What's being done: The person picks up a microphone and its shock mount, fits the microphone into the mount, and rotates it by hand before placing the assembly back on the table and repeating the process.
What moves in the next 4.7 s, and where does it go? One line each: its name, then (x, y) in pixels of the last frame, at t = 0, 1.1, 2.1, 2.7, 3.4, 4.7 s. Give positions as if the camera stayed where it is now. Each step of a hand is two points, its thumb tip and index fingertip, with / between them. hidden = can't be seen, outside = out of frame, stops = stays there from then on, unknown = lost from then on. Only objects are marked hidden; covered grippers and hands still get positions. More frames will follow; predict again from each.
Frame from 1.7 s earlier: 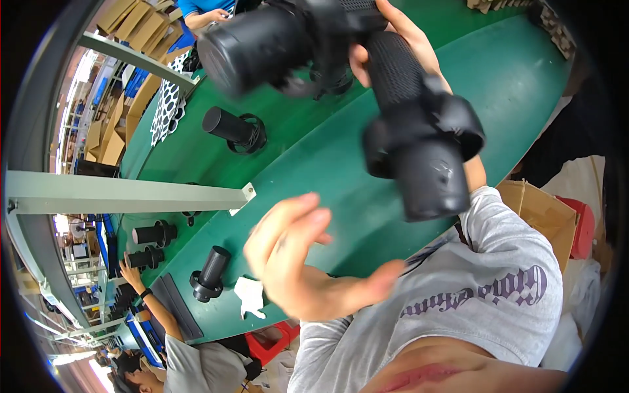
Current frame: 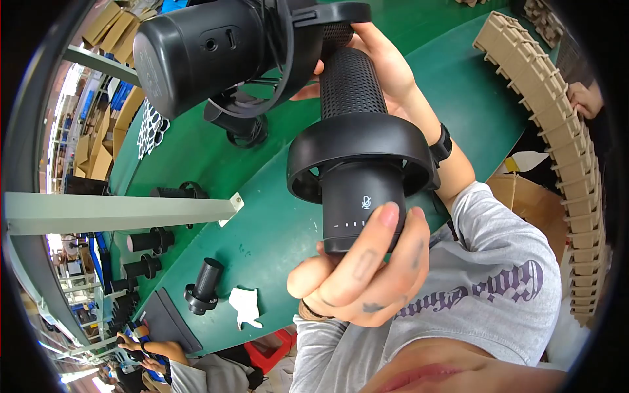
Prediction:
black microphone with shock mount: (251, 49) (423, 63) (431, 66) stops
black microphone with shock mount: (360, 147) (466, 113) (473, 95) stops
black microphone with shock mount: (237, 123) (237, 123) (237, 123) (237, 123) (314, 112) (342, 137)
black microphone with shock mount: (344, 51) (344, 51) (344, 51) (344, 51) (363, 135) (386, 158)
left hand: (412, 227)/(414, 232) (330, 156)/(340, 143) (334, 153)/(345, 144) (334, 151)/(346, 145) (308, 144)/(285, 136) (365, 166)/(329, 157)
right hand: (355, 4)/(293, 29) (441, 63)/(448, 29) (468, 55)/(472, 28) (322, 30)/(289, 14) (354, 70)/(341, 60) (365, 88)/(339, 87)

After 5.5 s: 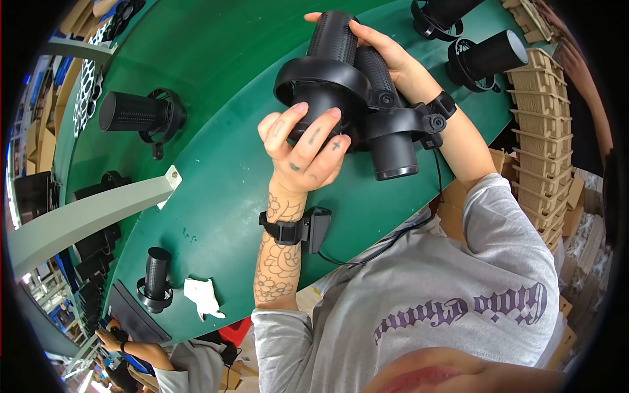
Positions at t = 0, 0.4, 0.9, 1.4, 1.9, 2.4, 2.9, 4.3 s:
black microphone with shock mount: (324, 79) (312, 20) (319, 18) (319, 15) (321, 19) (307, 26) (302, 27) (397, 1)
black microphone with shock mount: (387, 116) (350, 77) (350, 83) (352, 83) (348, 83) (344, 83) (339, 84) (429, 63)
left hand: (340, 134)/(343, 137) (355, 135)/(306, 101) (348, 129)/(325, 99) (337, 130)/(359, 116) (345, 126)/(359, 132) (323, 128)/(346, 110) (319, 134)/(331, 104) (288, 107)/(267, 74)
right hand: (348, 23)/(310, 20) outside outside outside outside outside outside (439, 8)/outside

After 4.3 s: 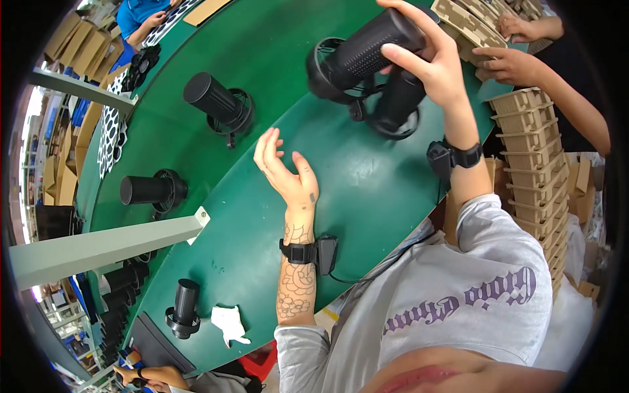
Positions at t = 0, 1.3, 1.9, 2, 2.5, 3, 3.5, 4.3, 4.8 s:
black microphone with shock mount: (362, 59) (416, 34) (413, 45) stops
black microphone with shock mount: (398, 101) (443, 76) (455, 68) stops
black microphone with shock mount: (154, 191) (154, 191) (154, 191) (154, 191) (154, 191) (155, 146) (298, 109) (319, 133) (321, 130)
black microphone with shock mount: (218, 103) (218, 103) (218, 103) (218, 103) (218, 103) (256, 121) (364, 140) (372, 151) (371, 151)
left hand: (297, 152)/(277, 127) (301, 151)/(293, 120) (307, 148)/(306, 121) (306, 148)/(312, 132) (315, 148)/(324, 138) (316, 146)/(326, 137) (313, 163)/(266, 140) (338, 163)/(300, 153) (323, 168)/(328, 155)
right hand: (398, 52)/(394, 1) (418, 13)/outside (466, 17)/(465, 7) (407, 19)/(399, 2) (187, 97)/(148, 101) (212, 77)/(198, 57) (346, 71)/(324, 59) (337, 83)/(310, 76) (336, 81)/(310, 72)

